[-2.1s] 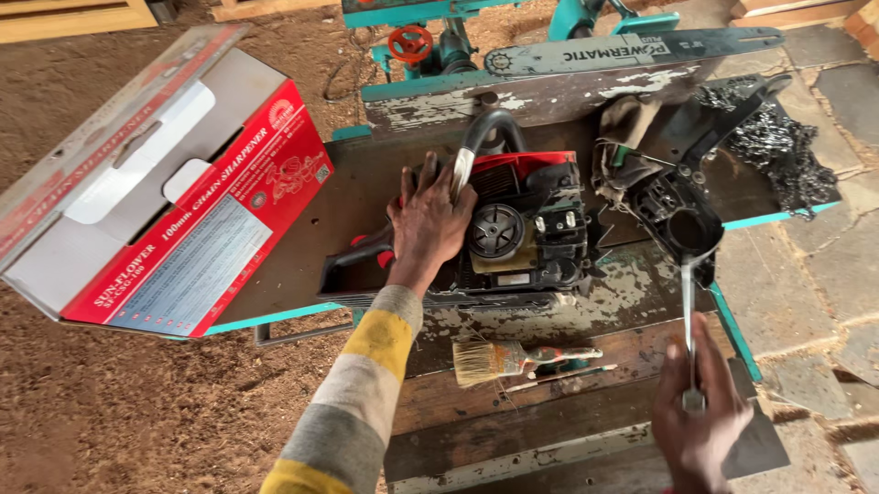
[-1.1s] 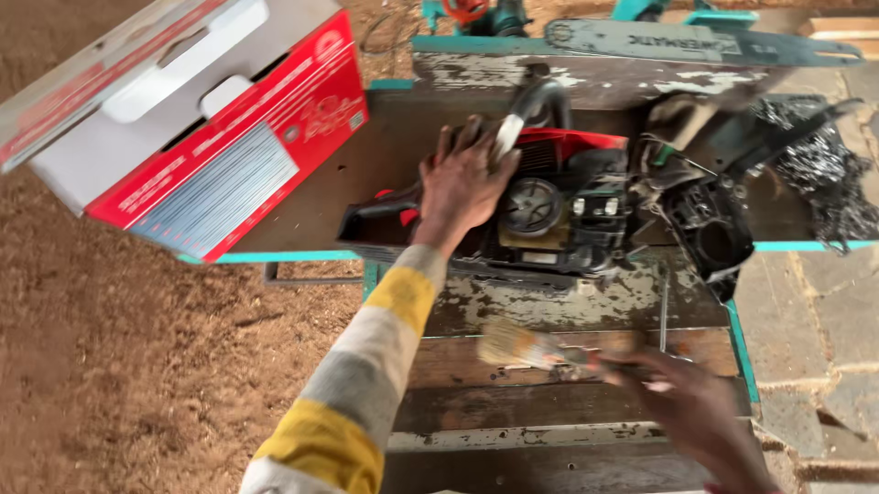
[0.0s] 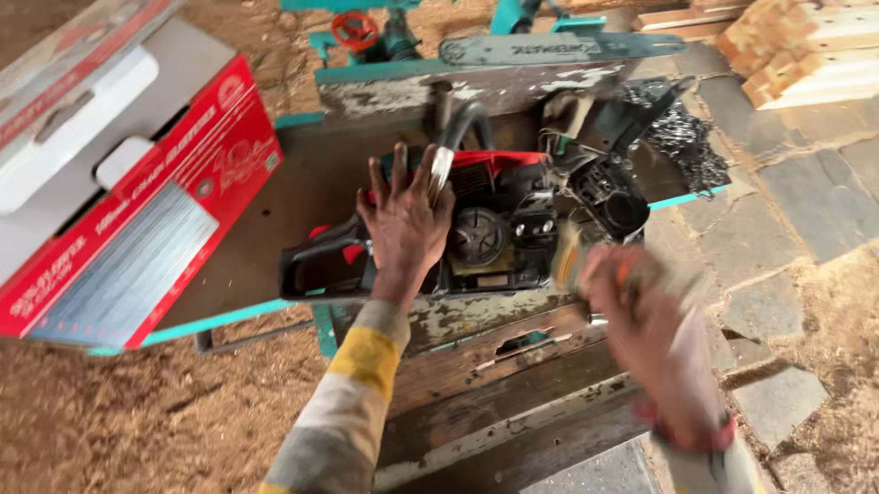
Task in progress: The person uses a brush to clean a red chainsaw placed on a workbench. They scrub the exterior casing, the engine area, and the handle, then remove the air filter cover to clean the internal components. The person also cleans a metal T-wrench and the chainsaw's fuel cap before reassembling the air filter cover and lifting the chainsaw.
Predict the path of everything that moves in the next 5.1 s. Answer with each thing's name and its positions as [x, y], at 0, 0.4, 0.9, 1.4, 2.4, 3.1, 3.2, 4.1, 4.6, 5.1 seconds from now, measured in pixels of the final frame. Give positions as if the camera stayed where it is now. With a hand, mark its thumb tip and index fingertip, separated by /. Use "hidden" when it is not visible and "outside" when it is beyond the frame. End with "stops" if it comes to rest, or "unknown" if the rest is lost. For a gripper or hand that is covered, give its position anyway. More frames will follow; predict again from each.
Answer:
paintbrush with orange handle: [604, 268] [605, 325] [548, 273] [532, 300] [515, 241] [435, 237] [462, 192] [385, 242] [242, 249] [385, 396]
left hand: [446, 191]/[430, 143] [446, 187]/[429, 145] [448, 189]/[428, 146] [440, 186]/[422, 154] [373, 193]/[400, 172] [371, 204]/[386, 180] [365, 204]/[385, 180] [265, 243]/[294, 208] [293, 280]/[270, 264] [313, 220]/[312, 200]
right hand: [613, 268]/[606, 271] [610, 311]/[603, 318] [541, 318]/[532, 305] [490, 310]/[485, 299] [545, 257]/[511, 233] [459, 205]/[468, 200] [457, 202]/[459, 200] [374, 234]/[380, 226] [250, 243]/[259, 239] [365, 385]/[358, 354]

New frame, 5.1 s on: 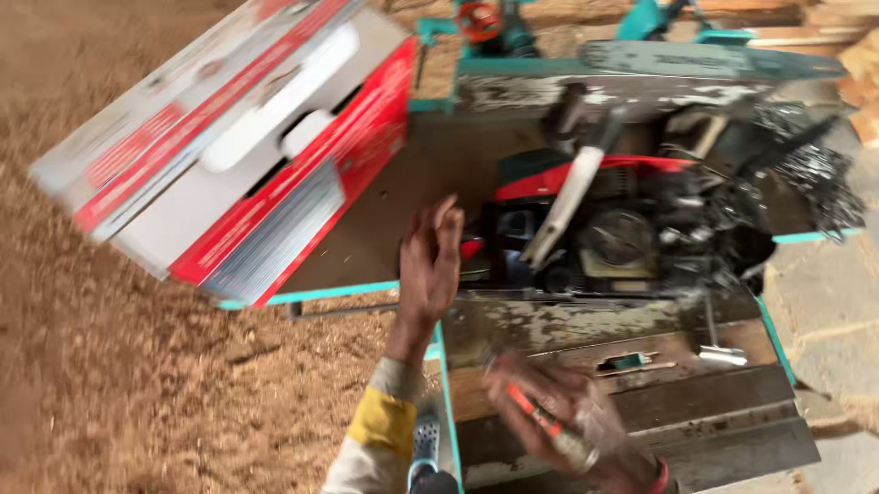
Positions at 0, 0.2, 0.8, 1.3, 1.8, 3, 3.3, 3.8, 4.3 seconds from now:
red and black chainsaw: [593, 231] [575, 231] [603, 234] [605, 228] [593, 219] [590, 230] [652, 251] [793, 323] [722, 354]
paintbrush with orange handle: [529, 405] [541, 368] [508, 407] [569, 356] [631, 373] [740, 363] [749, 334] [768, 332] [756, 327]
left hand: [457, 217]/[448, 196] [565, 191]/[523, 154] [597, 191]/[568, 147] [595, 188]/[565, 146] [576, 188]/[559, 149] [545, 189]/[527, 151] [591, 204]/[575, 169] [660, 303]/[648, 256] [588, 367]/[593, 339]
right hand: [508, 390]/[503, 358] [555, 392]/[544, 373] [506, 402]/[488, 378] [618, 401]/[582, 364] [677, 373]/[662, 359] [759, 378]/[758, 362] [768, 326]/[760, 306] [767, 315]/[745, 313] [757, 300]/[732, 297]

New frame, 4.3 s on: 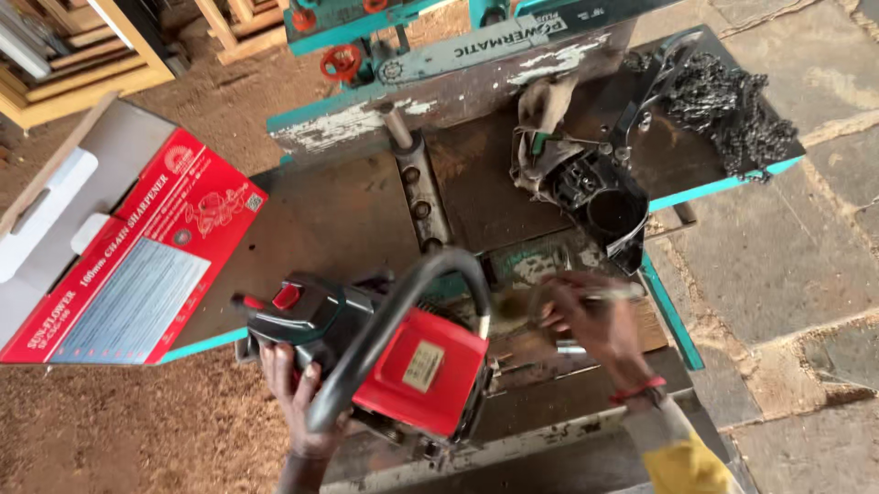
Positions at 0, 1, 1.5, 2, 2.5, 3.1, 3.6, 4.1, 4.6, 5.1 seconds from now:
red and black chainsaw: [378, 354] [234, 340] [289, 307] [322, 318] [322, 318] [322, 318] [322, 318] [322, 318] [322, 318] [320, 303]
paintbrush with orange handle: [556, 298] [311, 245] [415, 244] [392, 343] [415, 312] [403, 365] [358, 310] [428, 253] [430, 221] [429, 245]
left hand: [340, 374]/[309, 351] [153, 268]/[180, 249] [281, 270]/[251, 218] [352, 294]/[387, 265] [379, 283]/[400, 268] [386, 324]/[403, 311] [429, 375]/[404, 345] [463, 362]/[427, 342] [336, 261]/[305, 209] [341, 267]/[303, 183]
right hand: [545, 268]/[535, 267] [292, 257]/[279, 219] [399, 249]/[401, 244] [397, 330]/[397, 312] [385, 309]/[391, 292] [401, 353]/[410, 330] [377, 316]/[359, 296] [415, 257]/[404, 232] [416, 226]/[413, 206] [417, 244]/[414, 226]

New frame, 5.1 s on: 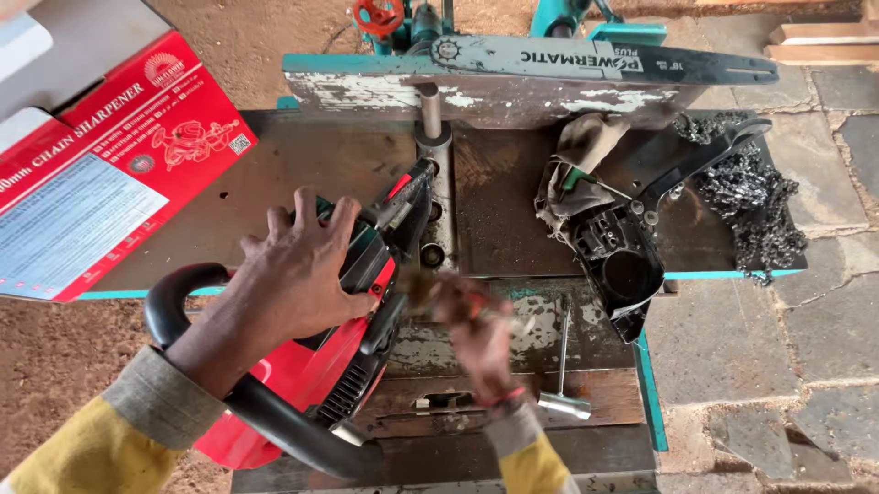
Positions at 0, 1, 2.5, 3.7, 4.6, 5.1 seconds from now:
red and black chainsaw: [323, 329] [304, 322] [275, 341] [218, 308] [225, 289] [263, 269]
paintbrush with orange handle: [460, 299] [493, 178] outside outside outside [253, 477]
left hand: [370, 310]/[352, 200] [296, 178]/[321, 164] [228, 357]/[206, 367] [82, 239]/[91, 247] [104, 220]/[116, 220] [143, 216]/[151, 197]
right hand: [447, 294]/[449, 274] [439, 188]/[438, 176] outside outside outside/[183, 487] outside/[223, 465]

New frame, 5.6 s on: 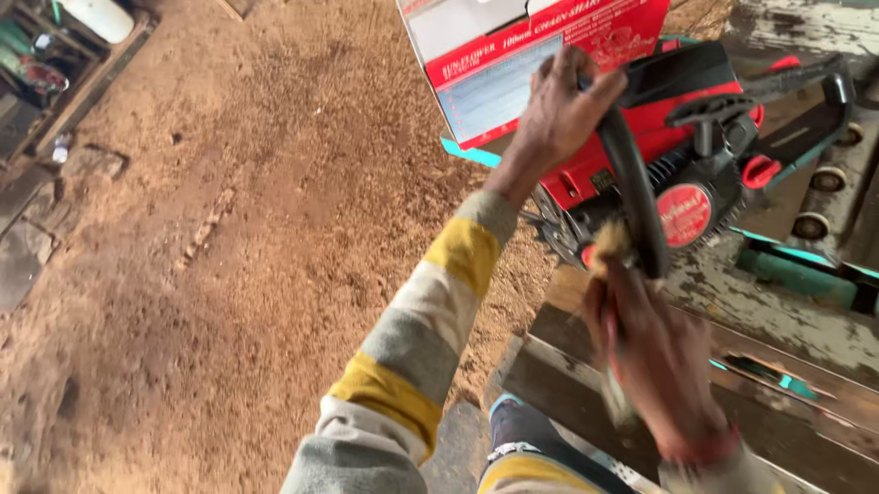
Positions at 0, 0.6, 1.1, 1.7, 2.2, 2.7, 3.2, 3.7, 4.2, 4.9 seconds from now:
red and black chainsaw: [673, 158] [658, 157] [656, 145] [646, 152] [653, 148] [659, 142] [672, 147] [664, 152] [645, 151] [625, 165]
paintbrush with orange handle: [611, 309] [584, 285] [746, 228] [860, 147] [875, 62] [786, 92] [865, 75] [805, 165] [809, 180] [827, 247]
left hand: [619, 80]/[597, 78] [586, 85]/[584, 80] [588, 89]/[552, 53] [557, 113]/[541, 54] [566, 116]/[548, 54] [572, 126]/[561, 57] [583, 127]/[576, 50] [574, 126]/[571, 52] [558, 125]/[542, 64] [537, 94]/[517, 71]
right hand: [595, 294]/[592, 271] [559, 292]/[563, 282] [747, 215]/[743, 185] [832, 109]/[818, 112] [797, 58]/[788, 83] [782, 64]/[773, 65] [828, 39]/[805, 54] [783, 159]/[778, 140] [782, 173]/[770, 161] [780, 225]/[772, 207]

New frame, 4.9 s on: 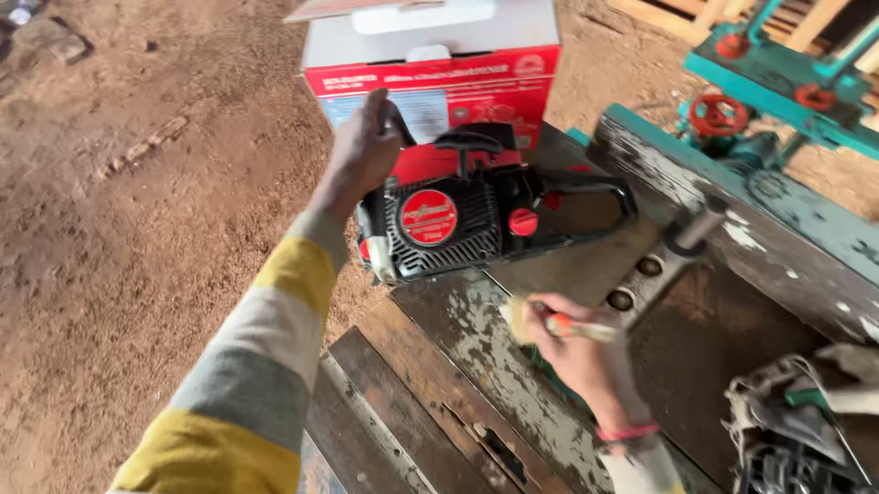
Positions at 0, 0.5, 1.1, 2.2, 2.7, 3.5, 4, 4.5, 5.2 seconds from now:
paintbrush with orange handle: [554, 324] [524, 214] [516, 185] [557, 302] [484, 320] [480, 306] [475, 315] [485, 321] [540, 263]
right hand: [526, 293]/[531, 276] [487, 215]/[501, 219] [479, 200]/[497, 205] [546, 288]/[541, 287] [481, 301]/[478, 292] [466, 284]/[474, 271] [464, 292]/[472, 281] [464, 298]/[461, 291] [534, 264]/[545, 244]

